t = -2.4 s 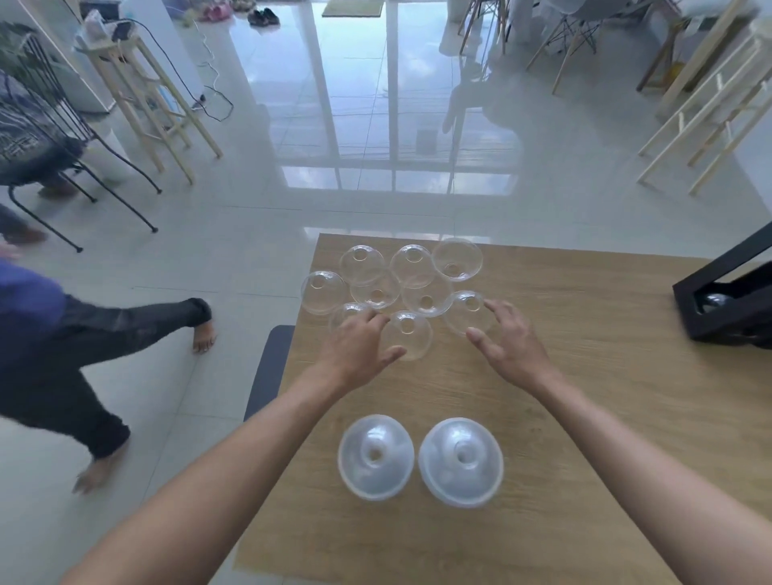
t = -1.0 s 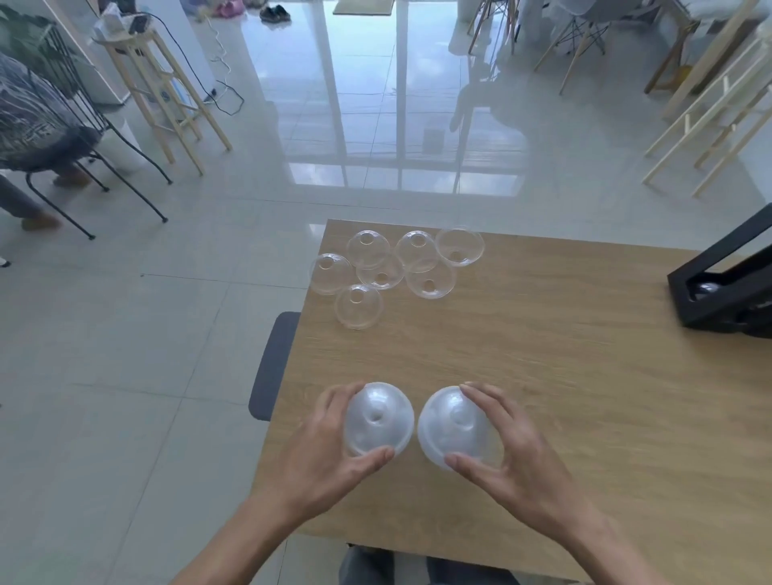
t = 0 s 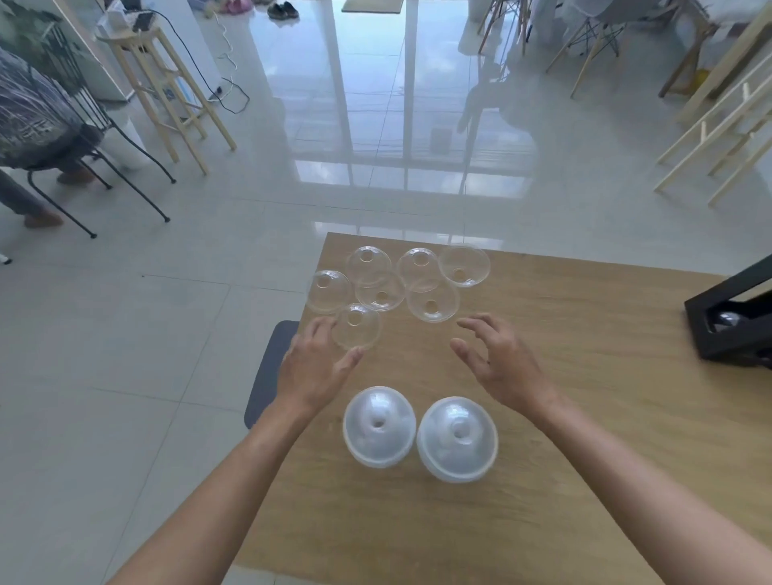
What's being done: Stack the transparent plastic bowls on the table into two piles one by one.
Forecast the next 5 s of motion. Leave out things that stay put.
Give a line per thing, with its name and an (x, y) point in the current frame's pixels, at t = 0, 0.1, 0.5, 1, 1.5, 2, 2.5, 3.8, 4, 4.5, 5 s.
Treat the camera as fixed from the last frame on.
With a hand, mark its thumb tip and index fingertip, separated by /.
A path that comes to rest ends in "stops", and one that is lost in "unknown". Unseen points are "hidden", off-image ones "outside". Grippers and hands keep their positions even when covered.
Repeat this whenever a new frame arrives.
transparent plastic bowl: (357, 326) (357, 326) (360, 330) (348, 339) (376, 420) (382, 423) (380, 424) (380, 424) hidden hidden hidden
transparent plastic bowl: (433, 299) (433, 299) (431, 303) (452, 326) (462, 433) (460, 434) (459, 434) (459, 434) hidden hidden hidden
transparent plastic bowl: (380, 292) (380, 292) (380, 292) (380, 292) (380, 292) (380, 292) (380, 292) (380, 395) (380, 412) (382, 423) (378, 417)
transparent plastic bowl: (464, 265) (464, 265) (464, 265) (464, 265) (464, 265) (464, 265) (464, 265) (470, 414) (464, 428) stops
left hand: (361, 347)/(337, 320) (366, 339)/(341, 310) (373, 346)/(347, 313) (364, 359)/(335, 310) (387, 448)/(366, 379) (400, 462)/(372, 382) (367, 335)/(360, 314) (344, 385)/(358, 389) (345, 394)/(353, 396) (403, 468)/(373, 384) (390, 434)/(357, 365)
right hand: (456, 345)/(461, 325) (447, 342)/(450, 318) (443, 323)/(438, 318) (475, 335)/(473, 331) (512, 425)/(501, 428) (442, 471)/(471, 396) (490, 329)/(496, 314) (517, 429)/(501, 416) (512, 431)/(497, 425) (443, 473)/(482, 395) (451, 457)/(493, 378)

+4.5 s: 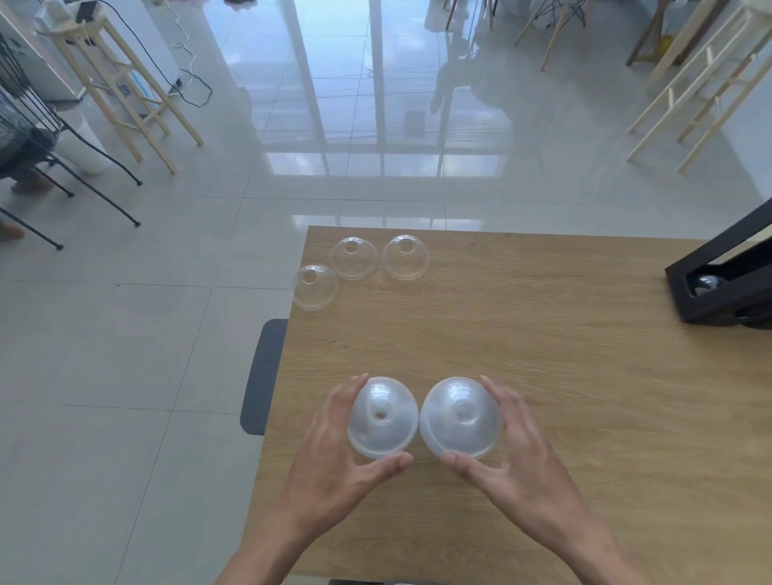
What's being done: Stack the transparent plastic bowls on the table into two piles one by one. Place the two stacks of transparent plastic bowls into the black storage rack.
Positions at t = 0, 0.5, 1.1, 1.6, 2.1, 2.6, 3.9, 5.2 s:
transparent plastic bowl: (314, 286) (314, 286) (313, 284) (319, 297) (359, 383) (380, 408) stops
transparent plastic bowl: (405, 257) (405, 257) (405, 257) (412, 272) (469, 358) (461, 410) (466, 422) hidden
transparent plastic bowl: (353, 258) (353, 258) (353, 258) (353, 258) (353, 258) (353, 258) (358, 272) (465, 418)
left hand: (408, 458)/(370, 378) (392, 426)/(353, 359) (335, 300)/(299, 265) (334, 310)/(308, 277) (383, 421)/(355, 350) (401, 439)/(376, 373) (370, 287)/(355, 249) (489, 444)/(463, 360)
right hand: (448, 460)/(480, 378) (455, 443)/(490, 360) (399, 280)/(414, 245) (406, 288)/(409, 252) (463, 390)/(478, 318) (445, 447)/(461, 375) (462, 344)/(477, 309) (441, 460)/(480, 386)

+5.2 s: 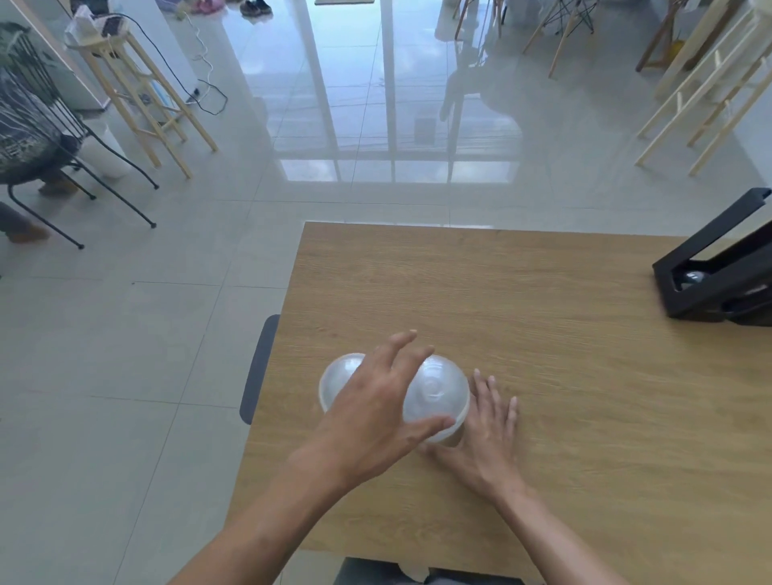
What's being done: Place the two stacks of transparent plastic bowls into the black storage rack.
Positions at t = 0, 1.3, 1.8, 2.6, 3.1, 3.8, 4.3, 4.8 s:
stack of transparent plastic bowls: (432, 399) (485, 402) (600, 329) outside outside outside (771, 262) outside
left hand: (451, 417)/(431, 339) (490, 401)/(485, 342) (625, 326)/(609, 261) outside outside outside outside outside
right hand: (418, 442)/(461, 375) (507, 437)/(499, 426) (613, 373)/(620, 374) outside outside (735, 295)/(743, 303) (731, 315)/(723, 314) (728, 315)/(718, 310)

